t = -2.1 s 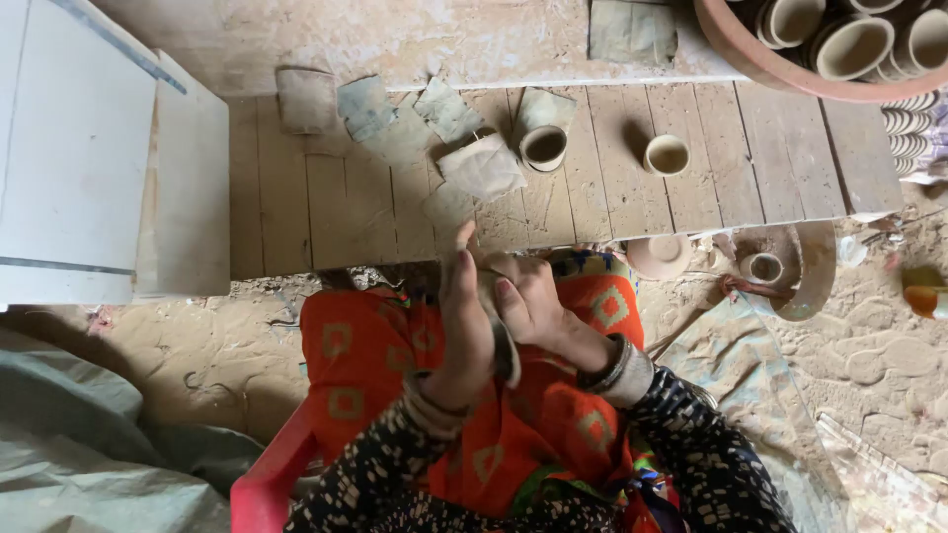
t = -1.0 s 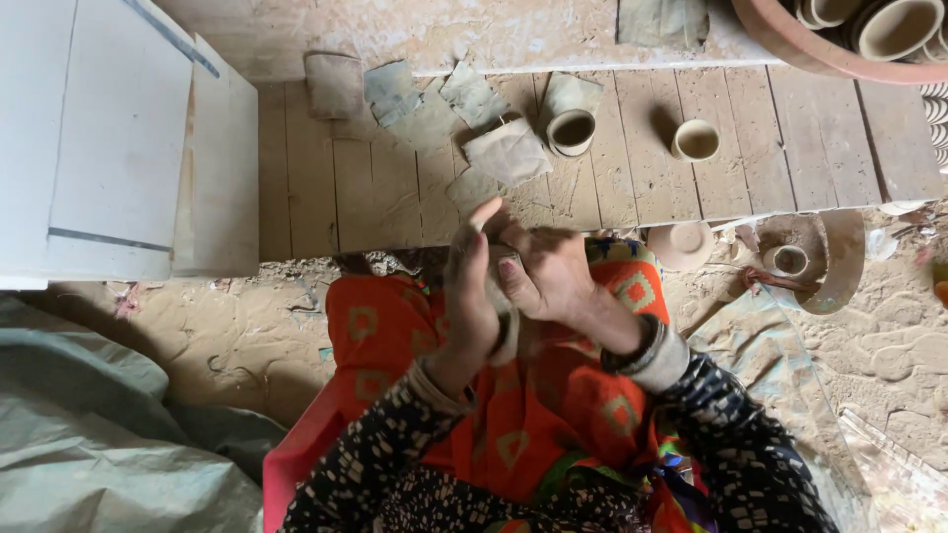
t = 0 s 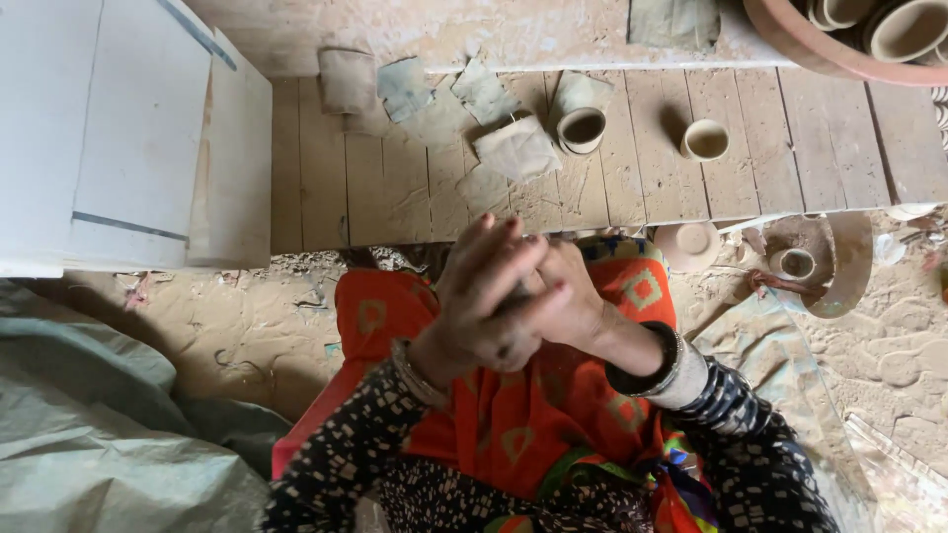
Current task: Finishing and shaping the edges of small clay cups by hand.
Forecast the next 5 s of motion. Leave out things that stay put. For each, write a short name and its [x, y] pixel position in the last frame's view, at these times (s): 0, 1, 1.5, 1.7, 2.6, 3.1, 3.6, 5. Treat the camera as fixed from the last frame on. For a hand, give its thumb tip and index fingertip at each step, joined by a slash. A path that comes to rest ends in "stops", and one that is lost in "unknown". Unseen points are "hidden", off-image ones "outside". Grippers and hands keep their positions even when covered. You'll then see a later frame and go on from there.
small ribbed clay cup: [530, 284] [565, 265] [574, 281] [593, 266] [589, 260] [571, 268] [579, 284] [561, 279]
worn beige sandpaper piece: [511, 296] [457, 253] [507, 283] [527, 290] [563, 297] [565, 299] [565, 304] [560, 310]
left hand: [530, 342]/[560, 280] [427, 201]/[457, 178] [577, 323]/[590, 284] [522, 314]/[535, 292] [582, 321]/[588, 290] [573, 316]/[577, 287] [572, 327]/[583, 315] [569, 310]/[562, 288]
right hand: [501, 287]/[507, 263] [590, 233]/[544, 243] [593, 241]/[559, 246] [629, 231]/[588, 233] [607, 247]/[580, 228] [584, 247]/[553, 249] [593, 270]/[567, 261] [573, 251]/[546, 257]

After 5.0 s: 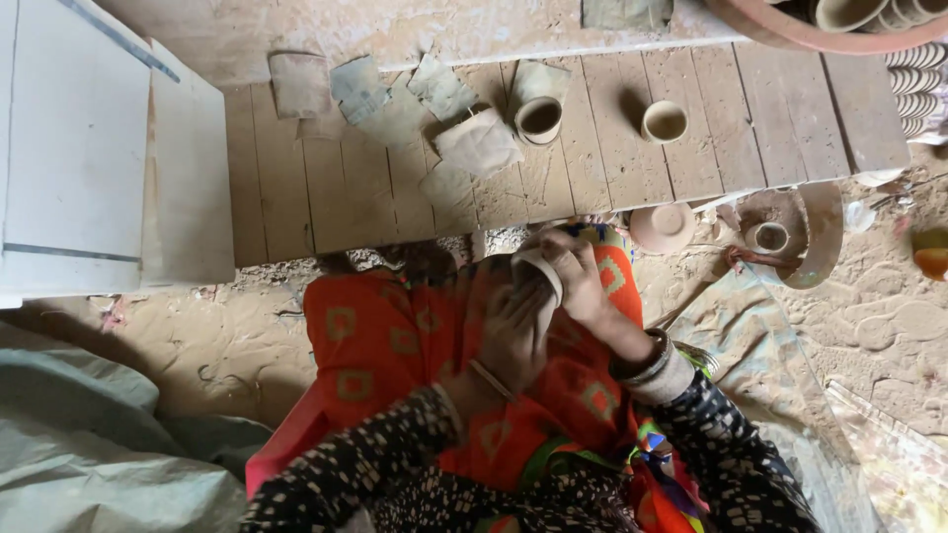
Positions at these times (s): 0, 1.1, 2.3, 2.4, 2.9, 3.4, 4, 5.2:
small ribbed clay cup: [539, 272] [497, 192] [554, 266] [546, 267] [542, 259] [547, 249] [488, 258] [521, 239]
worn beige sandpaper piece: [541, 303] [423, 238] [421, 234] [442, 249] [535, 283] [460, 252] [465, 287] [474, 289]
left hand: [549, 303]/[541, 281] [389, 237]/[412, 239] [421, 247]/[412, 207] [510, 279]/[510, 239] [557, 311]/[557, 276] [515, 279]/[522, 253] [429, 254]/[452, 218] [455, 266]/[473, 230]
right hand: [549, 243]/[523, 251] [494, 223]/[502, 197] [555, 215]/[518, 255] [555, 223]/[523, 235] [564, 234]/[527, 241] [568, 213]/[531, 223] [489, 275]/[488, 250] [543, 268]/[531, 228]

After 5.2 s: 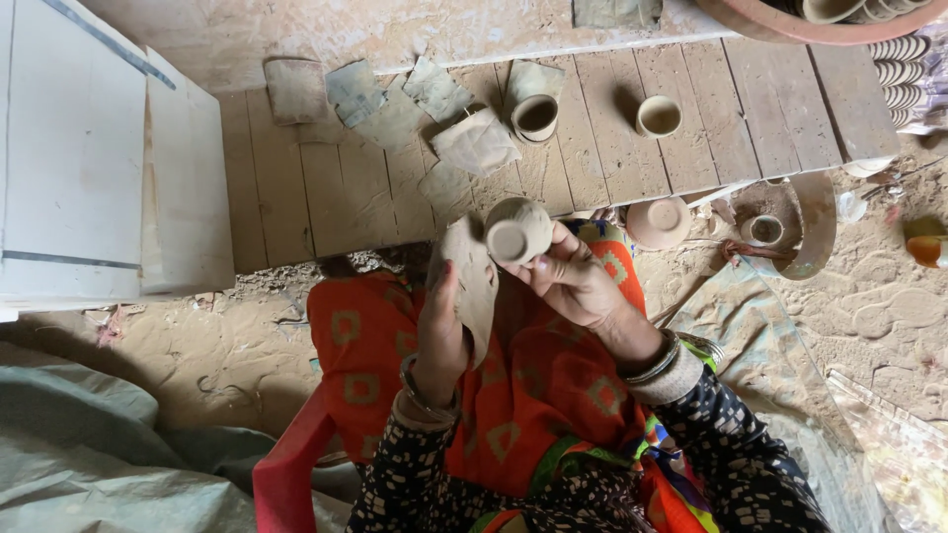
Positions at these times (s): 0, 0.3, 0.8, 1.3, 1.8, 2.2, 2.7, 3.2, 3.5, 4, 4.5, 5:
small ribbed clay cup: [517, 232] [511, 249] [509, 259] [501, 262] [512, 240] [521, 247] [516, 250] [523, 248] [497, 275] [619, 131] [626, 142] [626, 142]
small ribbed clay cup: [535, 116] [535, 116] [535, 116] [535, 116] [535, 116] [535, 116] [535, 116] [535, 116] [535, 116] [535, 116] [528, 81] [486, 119]
worn beige sandpaper piece: [471, 284] [459, 274] [466, 259] [462, 247] [501, 274] [479, 275] [480, 254] [430, 244] [469, 234] [423, 291] [410, 294] [418, 296]
left hand: [451, 262]/[468, 225] [438, 260]/[459, 213] [462, 271]/[473, 224] [474, 247]/[447, 196] [495, 276]/[476, 220] [490, 294]/[487, 239] [493, 257]/[486, 213] [431, 263]/[430, 214] [466, 243]/[467, 201] [408, 287]/[412, 270] [401, 294]/[411, 276] [404, 293]/[423, 277]
right hand: [540, 261]/[526, 222] [527, 281]/[518, 252] [520, 290]/[509, 260] [506, 294]/[498, 280] [516, 272]/[507, 255] [530, 278]/[521, 262] [520, 279]/[513, 263] [546, 275]/[535, 253] [513, 301]/[496, 288] [616, 155]/[607, 149] [549, 125]/[543, 122] [524, 176]/[514, 176]

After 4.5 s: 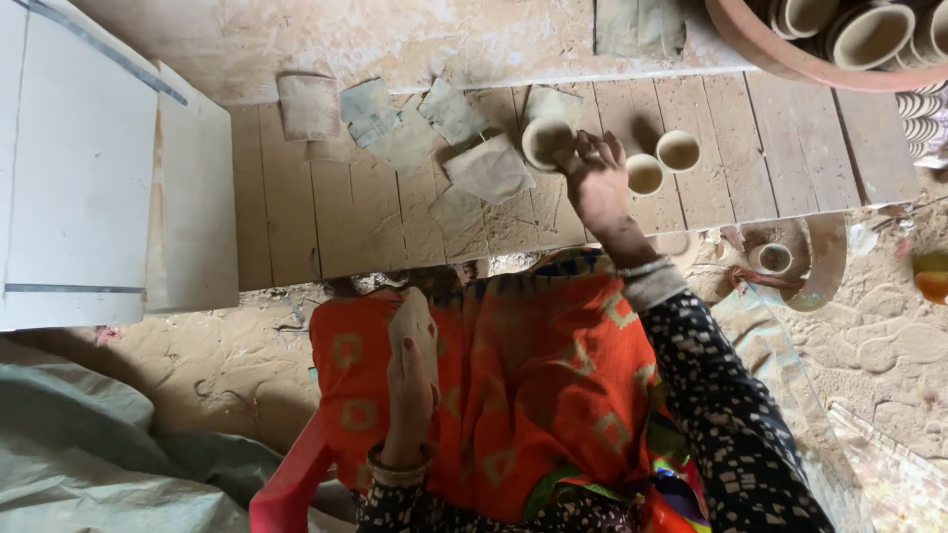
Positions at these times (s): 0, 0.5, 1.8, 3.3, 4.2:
small ribbed clay cup: [548, 142] [511, 232] [478, 370] [531, 341] [522, 350]
worn beige sandpaper piece: [416, 338] [424, 341] [424, 316] [511, 331] [513, 346]
left hand: [407, 340]/[417, 317] [410, 339]/[430, 319] [418, 334]/[418, 288] [516, 325]/[506, 286] [516, 339]/[508, 292]
right hand: [564, 163]/[558, 160] [539, 231]/[528, 229] [514, 267]/[495, 274] [540, 304]/[552, 321] [532, 321]/[517, 306]

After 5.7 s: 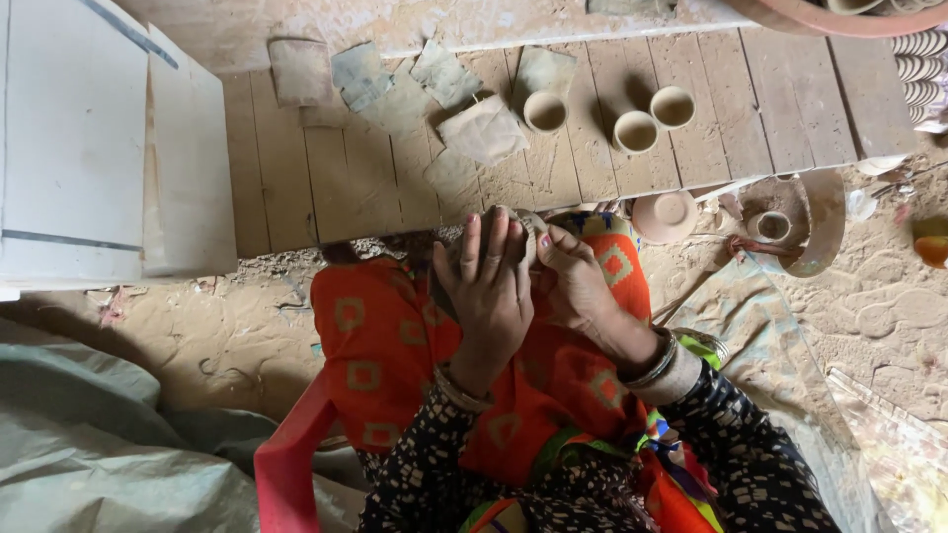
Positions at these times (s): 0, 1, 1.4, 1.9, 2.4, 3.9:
small ribbed clay cup: [530, 235] [538, 234] [538, 236] [534, 235] [521, 236] [516, 255]
worn beige sandpaper piece: [496, 264] [505, 266] [507, 261] [504, 262] [390, 241] [486, 251]
left hand: [526, 262]/[516, 230] [536, 278]/[526, 246] [533, 271]/[521, 234] [531, 280]/[512, 240] [394, 248]/[392, 211] [484, 245]/[498, 219]
right hand: [541, 242]/[525, 230] [554, 238]/[543, 233] [549, 240]/[538, 235] [540, 243]/[535, 250] [560, 239]/[530, 224] [527, 279]/[517, 269]

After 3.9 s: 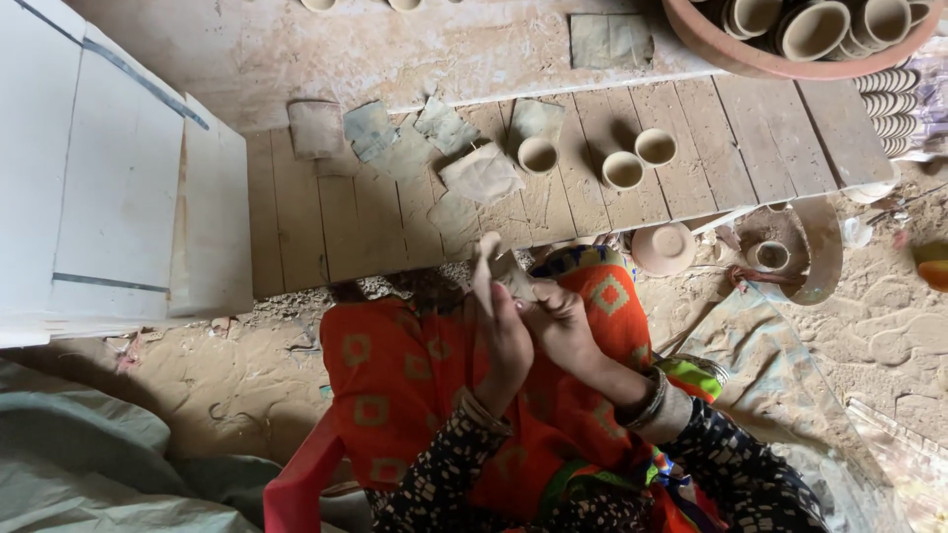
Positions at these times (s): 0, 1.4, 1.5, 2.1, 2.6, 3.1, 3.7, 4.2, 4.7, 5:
small ribbed clay cup: [511, 277] hidden hidden hidden hidden [506, 292] [496, 308] hidden hidden hidden
worn beige sandpaper piece: [484, 275] [518, 348] [497, 307] [488, 330] [504, 321] [514, 325] [507, 348] [474, 328] [484, 304] [512, 330]
left hand: [482, 269]/[494, 246] [554, 370]/[560, 354] [525, 338]/[523, 300] [524, 313]/[517, 270] [492, 301]/[485, 249] [507, 306]/[508, 257] [481, 307]/[492, 265] [494, 296]/[495, 262] [496, 297]/[502, 305] [513, 286]/[506, 277]
right hand: [524, 299]/[513, 290] [518, 376]/[500, 353] [511, 325]/[514, 332] [563, 366]/[514, 318] [516, 322]/[500, 296] [508, 294]/[505, 264] [501, 311]/[498, 296] [520, 362]/[497, 351] [508, 309]/[501, 293] [504, 310]/[505, 304]

